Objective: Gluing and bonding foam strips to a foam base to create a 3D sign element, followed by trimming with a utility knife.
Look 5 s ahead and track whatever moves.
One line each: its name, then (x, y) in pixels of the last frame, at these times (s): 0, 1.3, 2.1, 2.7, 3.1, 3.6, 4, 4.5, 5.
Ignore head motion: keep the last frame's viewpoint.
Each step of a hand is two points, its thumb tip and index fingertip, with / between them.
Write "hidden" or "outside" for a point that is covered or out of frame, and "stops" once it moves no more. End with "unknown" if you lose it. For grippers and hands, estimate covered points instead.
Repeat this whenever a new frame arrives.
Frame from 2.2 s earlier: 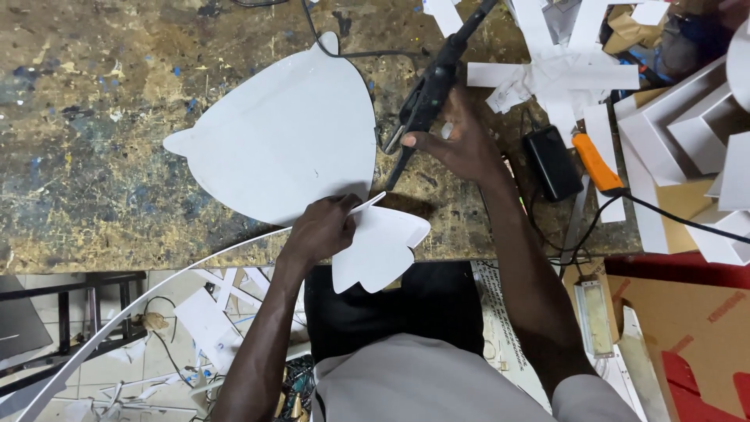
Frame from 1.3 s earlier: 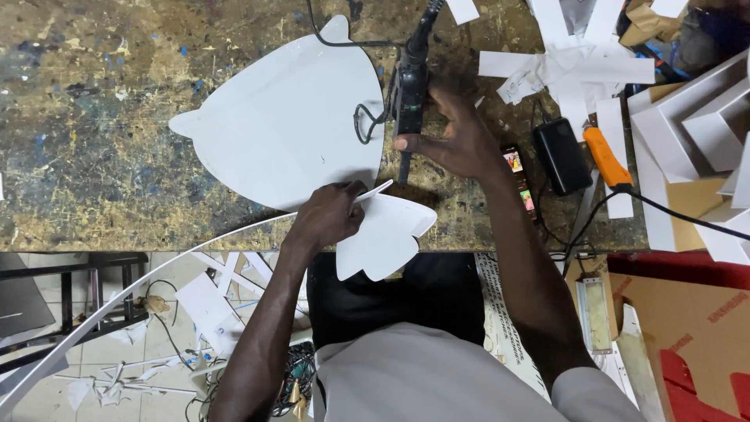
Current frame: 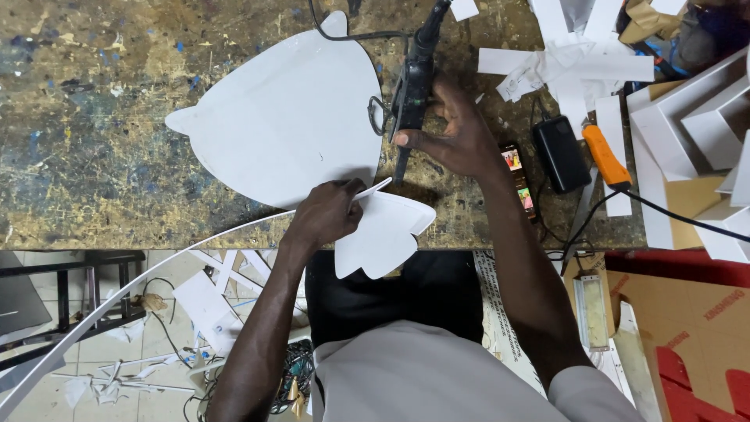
black hair straightener: (414, 91) (416, 92) (415, 92) (419, 95) (418, 94) (416, 94) (416, 98) (452, 113) (426, 178)
long white foam strip: (182, 252) (180, 252) (181, 251) (183, 251) (180, 253) (182, 252) (183, 252) (195, 245) (213, 221)
left hand: (351, 210)/(360, 195) (348, 212)/(360, 193) (349, 208)/(361, 192) (347, 210)/(359, 195) (346, 212)/(359, 195) (347, 213)/(359, 194) (343, 211)/(361, 191) (350, 207)/(364, 190) (350, 202)/(358, 171)
right hand: (399, 136)/(412, 78) (400, 138)/(413, 84) (398, 139)/(411, 83) (401, 139)/(411, 85) (400, 141)/(412, 85) (399, 143)/(411, 86) (399, 144)/(410, 93) (398, 169)/(408, 122) (390, 212)/(404, 149)

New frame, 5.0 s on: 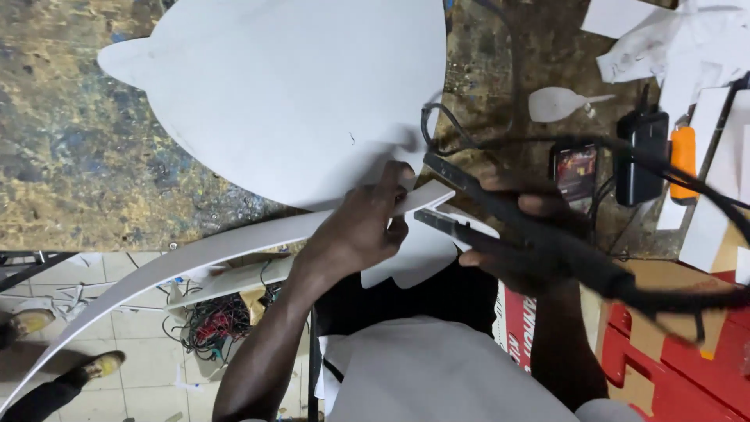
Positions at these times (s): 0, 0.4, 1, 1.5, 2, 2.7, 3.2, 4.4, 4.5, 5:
black hair straightener: (533, 240) (505, 259) (497, 275) (501, 265) (503, 253) (481, 185) (479, 194) (483, 215) (483, 223) (483, 206)
long white foam strip: (211, 249) (228, 238) (218, 240) (219, 243) (222, 247) (177, 269) (161, 249) stops
left hand: (399, 224)/(411, 176) (396, 228)/(409, 171) (393, 221)/(403, 170) (409, 216)/(420, 191) (415, 213)/(422, 205) (411, 209)/(410, 210) (409, 197)/(409, 187) (410, 201)/(409, 185) (410, 200)/(408, 186) (408, 199)/(403, 193)
right hand: (461, 257)/(515, 199) (453, 235)/(508, 191) (444, 229)/(479, 199) (436, 229)/(471, 196) (411, 211)/(460, 157) (435, 224)/(472, 198) (430, 229)/(470, 186) (428, 248)/(471, 209) (428, 251)/(472, 212) (436, 243)/(474, 216)

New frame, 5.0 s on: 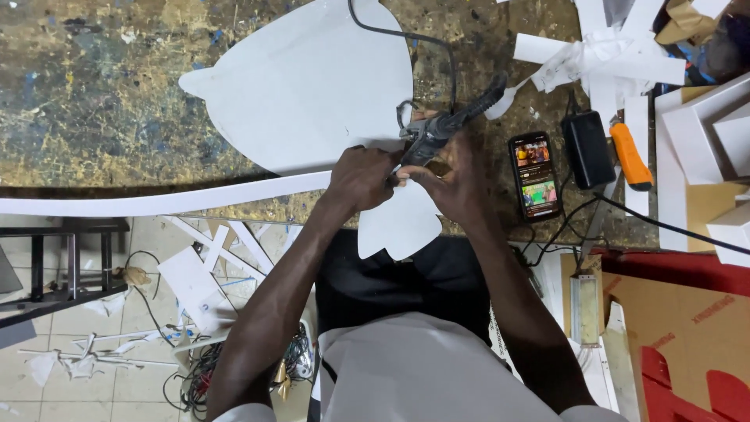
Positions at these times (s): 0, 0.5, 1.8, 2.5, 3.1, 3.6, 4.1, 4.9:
black hair straightener: (431, 135) (434, 134) (430, 134) (431, 139) (449, 55) (394, 60) (382, 55) (382, 55)
long white foam strip: (193, 199) (198, 198) (198, 197) (195, 194) (201, 174) (225, 167) (263, 176) (248, 182)
left hand: (391, 177)/(388, 175) (394, 178)/(390, 175) (391, 179)/(390, 173) (383, 180)/(393, 174) (358, 180)/(383, 169) (366, 173)/(384, 170) (388, 168)/(392, 162) (389, 170)/(395, 162)
right hand: (401, 169)/(427, 145) (399, 167)/(420, 130) (396, 164)/(420, 123) (395, 172)/(421, 123) (431, 45)/(447, 11) (392, 92)/(390, 47) (504, 168)/(563, 131) (458, 178)/(464, 152)

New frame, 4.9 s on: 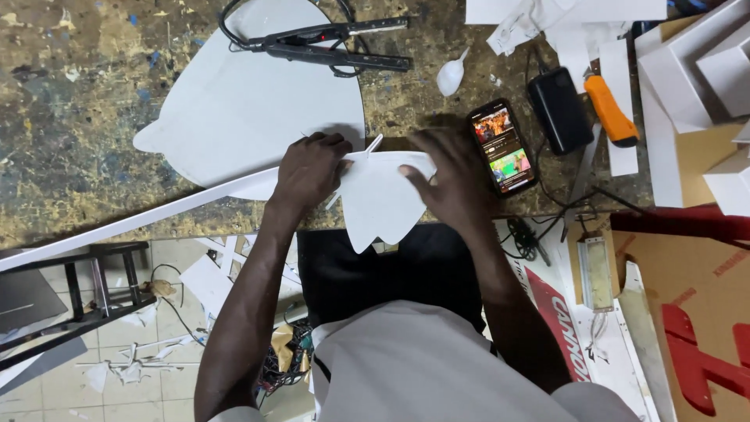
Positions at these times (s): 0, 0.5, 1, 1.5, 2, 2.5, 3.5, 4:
black hair straightener: (316, 47) (316, 47) (316, 47) (316, 47) (316, 47) (316, 47) (316, 47) (277, 49)
white money-bag-shaped foam base: (279, 111) (278, 127) (270, 144) (260, 142) stops
long white foam strip: (199, 198) (220, 229) (237, 146) (245, 148) (256, 138) (261, 130) (259, 113) (174, 125)
left hand: (344, 164)/(350, 155) (325, 174)/(336, 155) (313, 163)/(328, 151) (337, 148)/(343, 150) (339, 132)/(344, 138) (345, 123)/(341, 138) (347, 136)/(372, 117) (282, 123)/(288, 119)
right hand: (407, 165)/(408, 137) (420, 130)/(398, 129) (418, 139)/(399, 139) (374, 143)/(382, 119) (386, 139)/(387, 141) (372, 142)/(386, 137) (392, 139)/(379, 132) (312, 87)/(292, 72)

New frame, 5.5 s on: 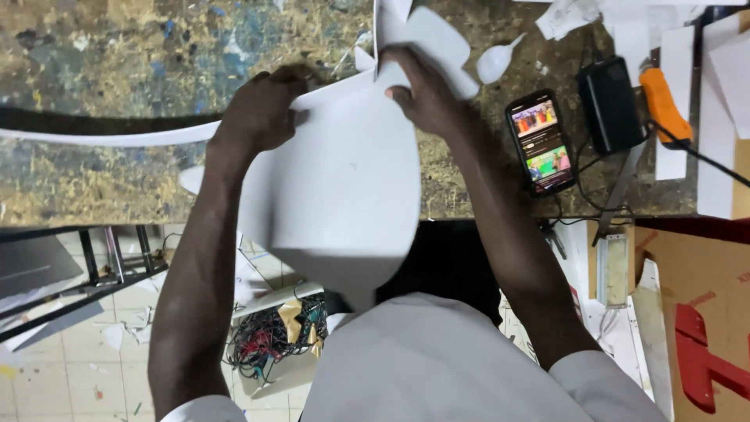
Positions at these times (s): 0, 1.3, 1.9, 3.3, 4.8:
white money-bag-shaped foam base: (349, 170) (387, 175) (393, 174) (397, 181) (390, 181)
long white foam strip: (193, 134) (239, 165) (241, 159) (247, 153) (232, 167)
left hand: (298, 117)/(309, 92) (327, 131)/(339, 117) (330, 124)/(340, 110) (333, 114)/(343, 117) (341, 124)/(354, 110)
right hand: (390, 89)/(382, 57) (372, 96)/(370, 92) (369, 95)/(368, 90) (375, 97)/(369, 92) (475, 62)/(520, 36)

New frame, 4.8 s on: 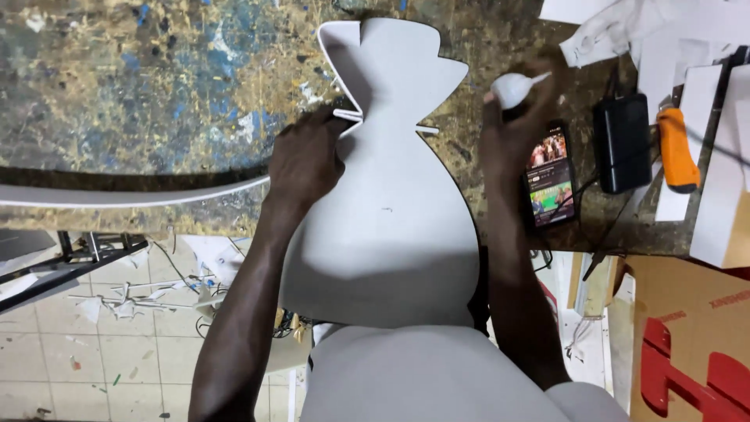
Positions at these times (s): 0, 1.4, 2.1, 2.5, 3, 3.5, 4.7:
long white foam strip: (211, 191) (207, 199) (207, 199) (209, 198) (208, 197) (217, 195) (230, 190)
small translucent glue bottle: (512, 89) (407, 151) (411, 150) (410, 154) (451, 133) (500, 68) (466, 55)
left hand: (334, 147)/(350, 130) (337, 143)/(345, 132) (340, 141)/(346, 132) (337, 141)/(344, 134) (338, 141)/(342, 135) (329, 150)/(339, 134) (301, 163)/(310, 144)
right hand: (486, 89)/(538, 69) (390, 157)/(410, 141) (397, 154)/(421, 143) (396, 158)/(419, 146) (440, 140)/(475, 127) (491, 85)/(541, 66) (396, 138)/(381, 130)

